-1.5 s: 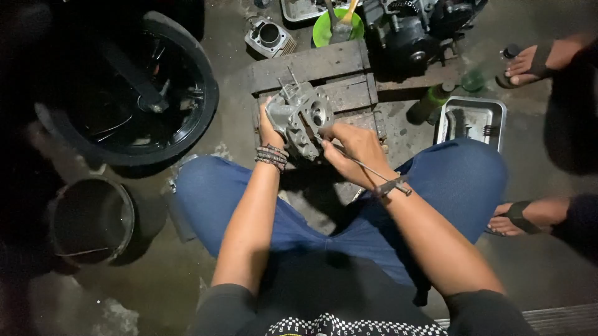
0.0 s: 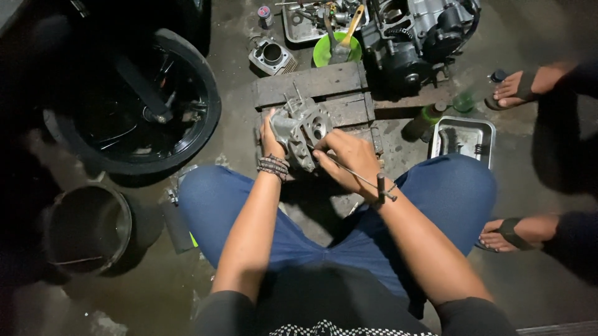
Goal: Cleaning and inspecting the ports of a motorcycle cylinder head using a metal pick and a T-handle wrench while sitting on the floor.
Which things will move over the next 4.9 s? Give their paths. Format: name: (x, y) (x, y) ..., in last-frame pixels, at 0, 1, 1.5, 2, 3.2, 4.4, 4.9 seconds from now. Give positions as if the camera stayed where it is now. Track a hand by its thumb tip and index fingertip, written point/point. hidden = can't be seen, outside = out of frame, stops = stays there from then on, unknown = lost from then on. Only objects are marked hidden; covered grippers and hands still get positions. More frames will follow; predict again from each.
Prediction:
left hand: (272, 107)/(275, 111) (275, 105)/(278, 113) (274, 103)/(277, 108) (273, 102)/(275, 107) (279, 113)/(293, 110) stops
right hand: (317, 154)/(321, 152) (316, 153)/(314, 142) (317, 156)/(313, 148) (314, 153)/(315, 146) (321, 154)/(322, 152) (321, 158)/(319, 151) (324, 158)/(325, 156)

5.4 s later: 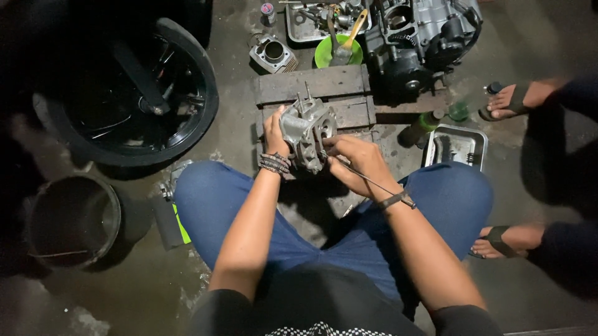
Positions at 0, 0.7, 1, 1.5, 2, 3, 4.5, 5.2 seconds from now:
metal T-handle wrench: (375, 183) (374, 182) (373, 181) (372, 180) (377, 179) (360, 180) (358, 181) (367, 174)
left hand: (278, 110)/(286, 106) (278, 109)/(288, 109) (287, 106)/(299, 107) (280, 104)/(293, 107) (278, 106)/(290, 111) (271, 107)/(276, 112) (278, 116)/(276, 99) (275, 128)/(276, 101)
right hand: (329, 159)/(329, 159) (326, 159)/(332, 160) (325, 161)/(331, 164) (325, 161)/(332, 161) (331, 153)/(329, 152) (319, 154)/(324, 154) (330, 142)/(329, 140) (332, 138)/(333, 138)

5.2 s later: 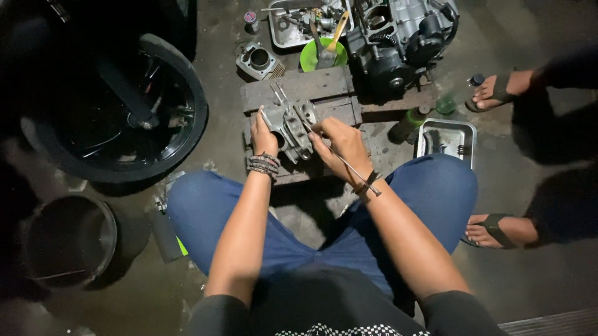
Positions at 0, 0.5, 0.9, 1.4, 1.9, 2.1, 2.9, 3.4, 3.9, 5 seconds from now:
silver motorcycle cylinder head: (290, 128) (289, 128) (295, 130) (303, 131) (302, 128) (302, 129) (300, 132) stops
metal T-handle wrench: (350, 168) (357, 161) (357, 165) (358, 170) (359, 163) (357, 169) (363, 160) (358, 166) (357, 166) (360, 160)
left hand: (264, 132)/(262, 105) (266, 130)/(262, 106) (274, 131)/(270, 109) (275, 127)/(275, 108) (273, 124)/(275, 107) (271, 117)/(276, 106) (270, 121)/(273, 107) (267, 115)/(276, 112) (273, 129)/(272, 108) (273, 123)/(272, 106)
right hand: (314, 136)/(314, 135) (311, 139)/(314, 138) (313, 142)/(314, 141) (312, 143)/(314, 141) (312, 145)/(318, 149) (311, 143)/(314, 144) (314, 138)/(315, 139) stops

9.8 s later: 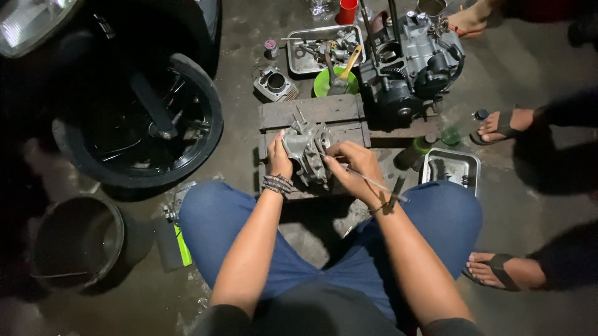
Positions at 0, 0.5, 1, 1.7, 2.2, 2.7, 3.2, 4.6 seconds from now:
metal T-handle wrench: (373, 182) (374, 183) (364, 194) (357, 195) (350, 192) (354, 191) (355, 189) (350, 204)
left hand: (283, 139)/(286, 129) (282, 130)/(291, 128) (281, 128)/(291, 123) (274, 129)/(285, 131) (271, 131)/(282, 131) (273, 131)/(278, 126) (275, 133)/(279, 127) (285, 134)/(291, 131)
right hand: (329, 158)/(330, 158) (327, 168)/(335, 170) (325, 167)/(331, 168) (321, 167)/(325, 167) (317, 161)/(322, 162) (314, 165)/(326, 165) (311, 159)/(325, 165) (313, 160)/(324, 168)

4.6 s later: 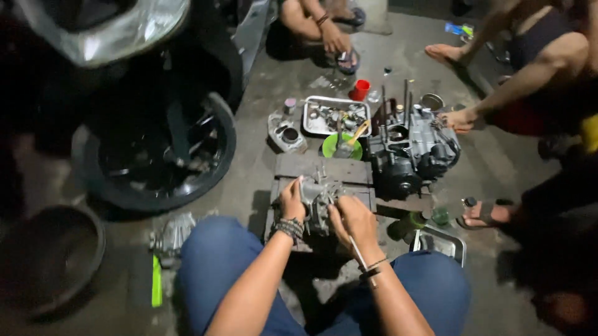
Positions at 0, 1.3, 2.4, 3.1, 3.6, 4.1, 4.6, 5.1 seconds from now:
silver motorcycle cylinder head: (320, 201) (321, 213) (321, 201) (322, 200) (322, 201) (317, 214) (317, 209) (324, 209)
metal T-handle wrench: (360, 258) (383, 266) (371, 254) (388, 248) (382, 251) (376, 268) (375, 260) (370, 263)
left hand: (298, 179)/(303, 178) (297, 169)/(294, 170) (297, 175)/(302, 172) (297, 175)/(303, 174) (297, 176)/(302, 175) (296, 184)/(293, 184) (298, 188)/(300, 179) (304, 174)/(304, 177)
right hand: (331, 208)/(339, 218) (331, 202)/(340, 211) (333, 213)/(341, 222) (337, 214)/(342, 221) (339, 213)/(343, 219) (337, 222)/(340, 229) (328, 223)/(337, 231) (323, 220)/(332, 228)

